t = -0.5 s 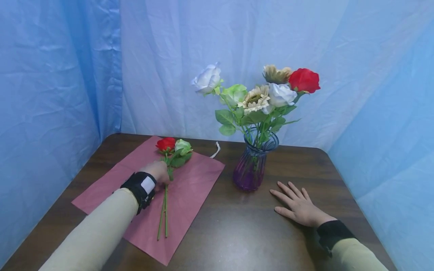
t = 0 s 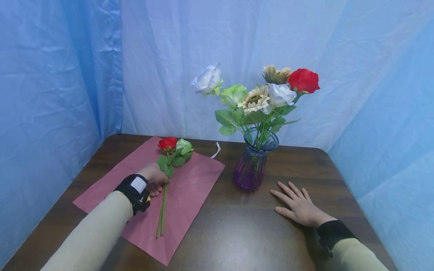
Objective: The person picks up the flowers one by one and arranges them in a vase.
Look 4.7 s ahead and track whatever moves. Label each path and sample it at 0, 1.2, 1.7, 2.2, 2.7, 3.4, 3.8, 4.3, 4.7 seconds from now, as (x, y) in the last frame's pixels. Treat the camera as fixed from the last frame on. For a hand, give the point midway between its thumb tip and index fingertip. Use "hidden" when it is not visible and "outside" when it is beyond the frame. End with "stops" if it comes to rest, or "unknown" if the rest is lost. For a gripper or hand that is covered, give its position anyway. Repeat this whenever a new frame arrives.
red artificial rose: (167, 145) (154, 113) (155, 90) (153, 72) (151, 62) (145, 55) (148, 54) (164, 57) (176, 61)
left hand: (164, 184) (166, 163) (179, 148) (190, 132) (199, 118) (203, 107) (207, 106) (217, 110) (224, 115)

